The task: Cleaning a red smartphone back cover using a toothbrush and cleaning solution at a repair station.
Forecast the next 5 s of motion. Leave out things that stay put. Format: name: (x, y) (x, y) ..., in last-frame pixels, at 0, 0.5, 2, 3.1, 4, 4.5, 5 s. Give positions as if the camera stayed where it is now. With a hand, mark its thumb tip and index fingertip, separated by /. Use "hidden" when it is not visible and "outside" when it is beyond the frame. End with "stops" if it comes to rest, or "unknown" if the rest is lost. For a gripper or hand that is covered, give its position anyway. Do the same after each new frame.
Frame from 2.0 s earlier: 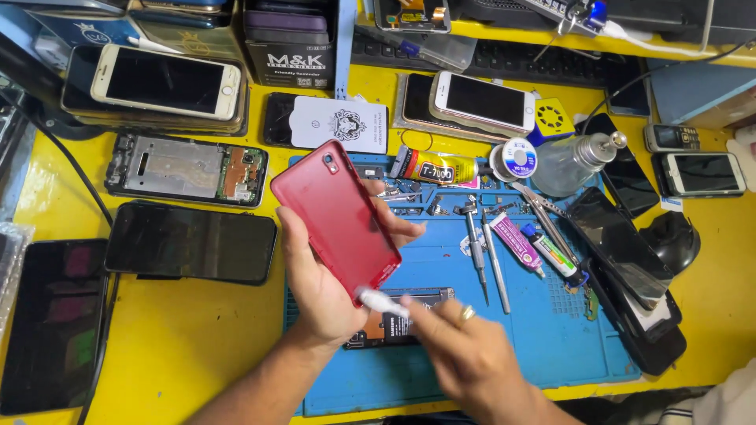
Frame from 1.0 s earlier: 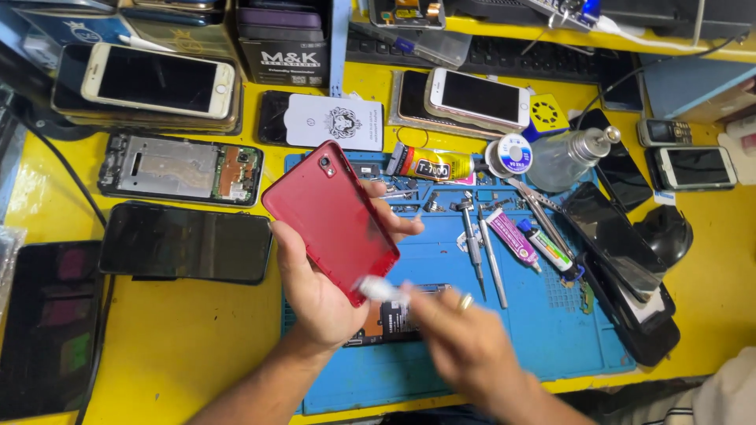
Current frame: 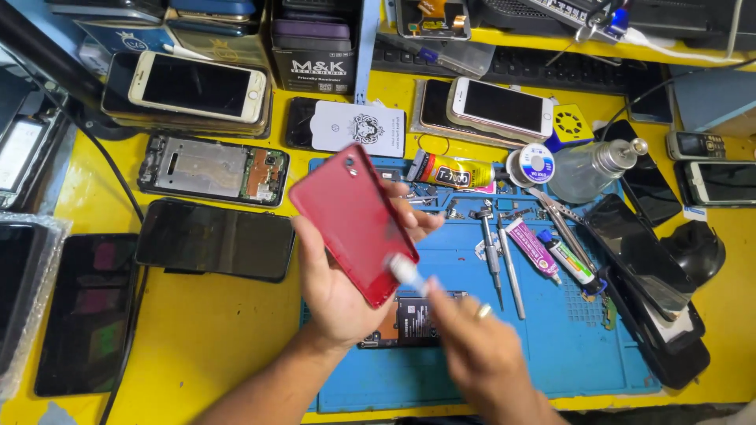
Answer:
white and blue toothbrush: (424, 289) (431, 269) (425, 278) (422, 277) (469, 272) (457, 289) (394, 314)
left hand: (296, 225)/(391, 187) (292, 224)/(399, 196) (290, 221)/(379, 180) (307, 222)/(406, 193) (292, 225)/(390, 182) (295, 214)/(392, 180) (306, 214)/(404, 186)
right hand: (442, 321)/(431, 284) (443, 300)/(437, 263) (448, 312)/(436, 277) (439, 314)/(426, 277) (474, 310)/(476, 273) (463, 326)/(465, 287) (411, 351)/(404, 314)

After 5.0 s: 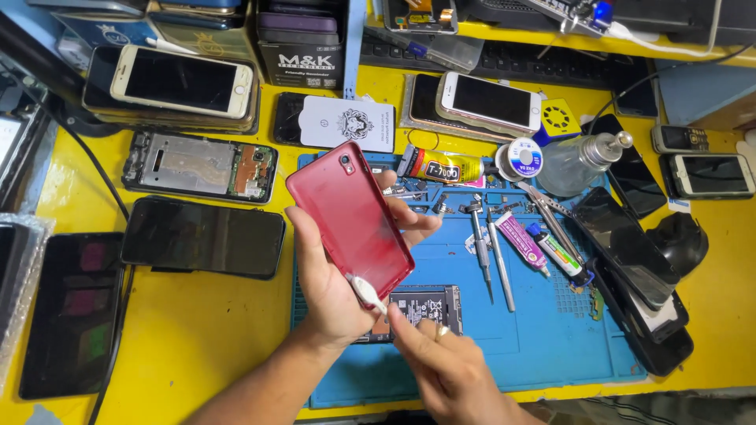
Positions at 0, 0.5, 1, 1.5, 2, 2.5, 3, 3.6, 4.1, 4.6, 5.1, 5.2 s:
red smartphone back cover: (351, 221) (362, 226) (361, 233) (353, 232) (353, 238) (358, 243) (368, 247) (360, 251) (358, 248) (367, 242) stops
white and blue toothbrush: (385, 311) (427, 271) (428, 273) (424, 284) (422, 287) (420, 287) (412, 265) (411, 271) (388, 301) (627, 197) (665, 193) (662, 190)
left hand: (292, 212)/(390, 181) (305, 212)/(399, 179) (303, 215)/(392, 186) (297, 209)/(352, 150) (296, 209)/(347, 152) (296, 212)/(354, 155) (307, 220)/(376, 170) (294, 225)/(369, 172) (289, 225)/(365, 168) (307, 204)/(373, 165) (315, 205)/(376, 169) (315, 205)/(378, 170)
right hand: (403, 346)/(395, 310) (436, 308)/(432, 270) (438, 309)/(434, 270) (439, 317)/(432, 282) (437, 324)/(432, 288) (436, 323)/(430, 287) (431, 302)/(421, 264) (424, 311)/(419, 272) (414, 336)/(394, 303) (650, 253)/(637, 199) (667, 220)/(672, 179) (664, 218)/(667, 179)

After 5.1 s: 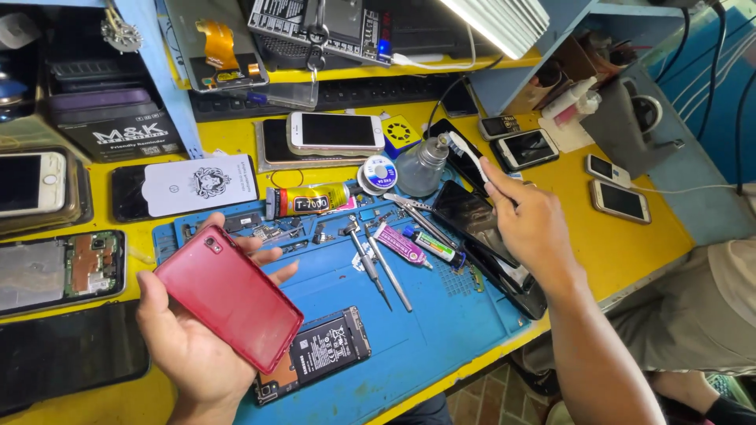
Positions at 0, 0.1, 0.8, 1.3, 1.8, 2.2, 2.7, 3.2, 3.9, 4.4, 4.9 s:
red smartphone back cover: (229, 297) (230, 297) (244, 303) (230, 303) (234, 308) (238, 304) (244, 304) (240, 304) (233, 306) (236, 308) (214, 303)
white and blue toothbrush: (483, 174) (480, 172) (316, 334) (278, 338) (291, 291) (277, 315) (275, 300) (262, 309) (265, 303) (264, 312) (250, 324)
left hand: (143, 277)/(221, 220) (143, 277)/(224, 220) (152, 291)/(224, 224) (142, 304)/(210, 229) (149, 306)/(215, 232) (135, 298)/(226, 231) (163, 289)/(237, 231) (158, 289)/(236, 233) (147, 299)/(225, 238) (139, 298)/(226, 229) (113, 293)/(205, 230)
right hand: (491, 194)/(485, 161) (489, 193)/(481, 162) (348, 367)/(324, 329) (315, 366)/(287, 334) (327, 319)/(299, 289) (317, 337)/(283, 314) (318, 328)/(281, 300) (305, 333)/(271, 310) (303, 331)/(274, 302) (302, 339)/(271, 311) (290, 349)/(256, 317)

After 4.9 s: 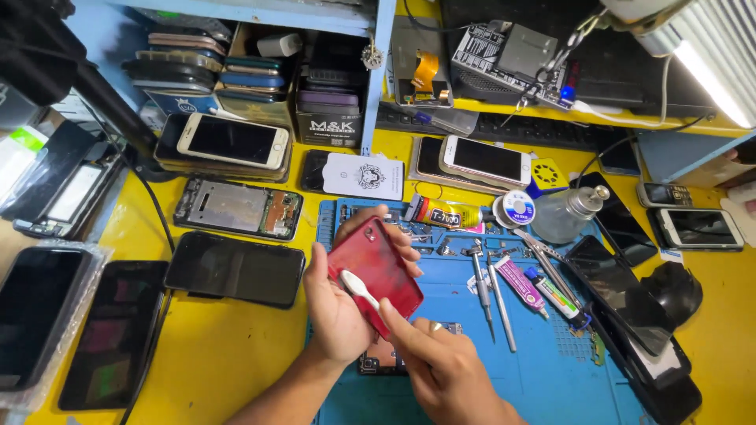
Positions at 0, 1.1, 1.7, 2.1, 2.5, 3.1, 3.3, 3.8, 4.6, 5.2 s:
red smartphone back cover: (374, 274) (356, 267) (375, 274) (376, 276) (378, 277) (377, 280) (381, 281) (380, 281) (389, 279) (372, 270)
white and blue toothbrush: (377, 305) (422, 333) (406, 336) (396, 333) (391, 331) (390, 311) (397, 304) (396, 306) (388, 317) (390, 327)
left hand: (316, 241)/(384, 215) (283, 234)/(355, 198) (304, 237)/(373, 208) (309, 240)/(376, 210) (312, 240)/(378, 213) (316, 242)/(382, 212) (320, 244)/(388, 214) (319, 250)/(395, 223) (332, 252)/(407, 223) (301, 246)/(378, 210)
right hand: (401, 340)/(384, 301) (457, 368)/(431, 337) (442, 361)/(416, 335) (428, 364)/(407, 332) (423, 361)/(401, 331) (419, 347)/(401, 312) (427, 340)/(406, 306) (428, 338)/(405, 308) (417, 345)/(397, 318) (415, 357)/(400, 326)

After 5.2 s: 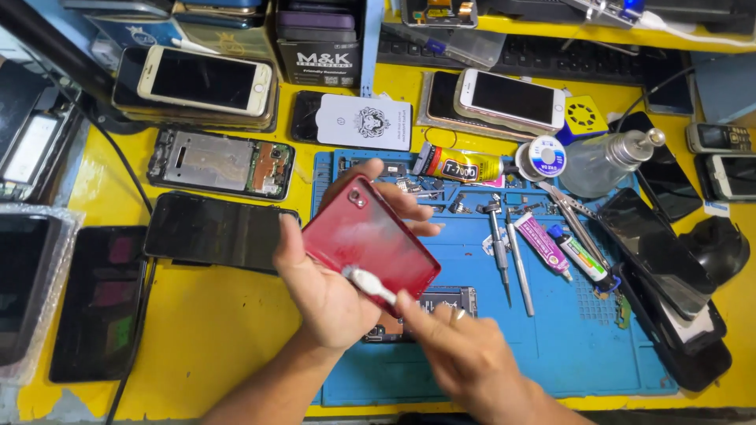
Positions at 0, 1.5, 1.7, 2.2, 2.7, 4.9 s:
red smartphone back cover: (370, 243) (346, 235) (342, 231) (347, 237) (343, 252) (499, 171)
white and blue toothbrush: (393, 299) (406, 308) (417, 294) (424, 300) (408, 328) (561, 199)
left hand: (282, 217)/(377, 168) (248, 203)/(347, 156) (251, 199)/(344, 158) (245, 221)/(348, 164) (244, 245)/(362, 185) unknown
right hand: (422, 330)/(405, 299) (444, 337)/(418, 309) (455, 327)/(430, 297) (452, 336)/(433, 304) (434, 369)/(415, 328) (532, 204)/(529, 220)

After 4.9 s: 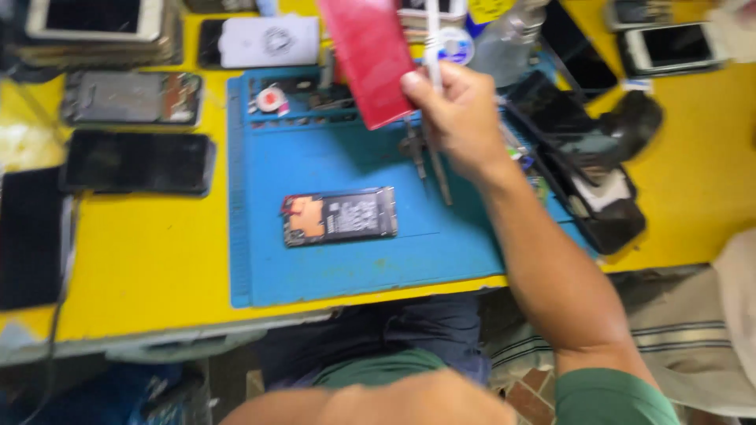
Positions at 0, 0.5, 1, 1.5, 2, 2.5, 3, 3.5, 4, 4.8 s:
red smartphone back cover: (369, 50) (363, 47) (356, 55) (304, 89) (294, 122) (297, 128) (283, 123) (258, 119) (301, 131) (322, 150)
white and blue toothbrush: (435, 71) (428, 72) (423, 71) (384, 95) (405, 108) (378, 125) (360, 155) (354, 162) (400, 140) (454, 77)
right hand: (407, 80)/(413, 100) (398, 79)/(398, 98) (392, 90)/(392, 110) (365, 118)/(371, 145) (401, 118)/(389, 95) (390, 137)/(368, 104) (387, 159)/(356, 138) (369, 174)/(347, 144) (380, 152)/(384, 169) (461, 79)/(458, 71)

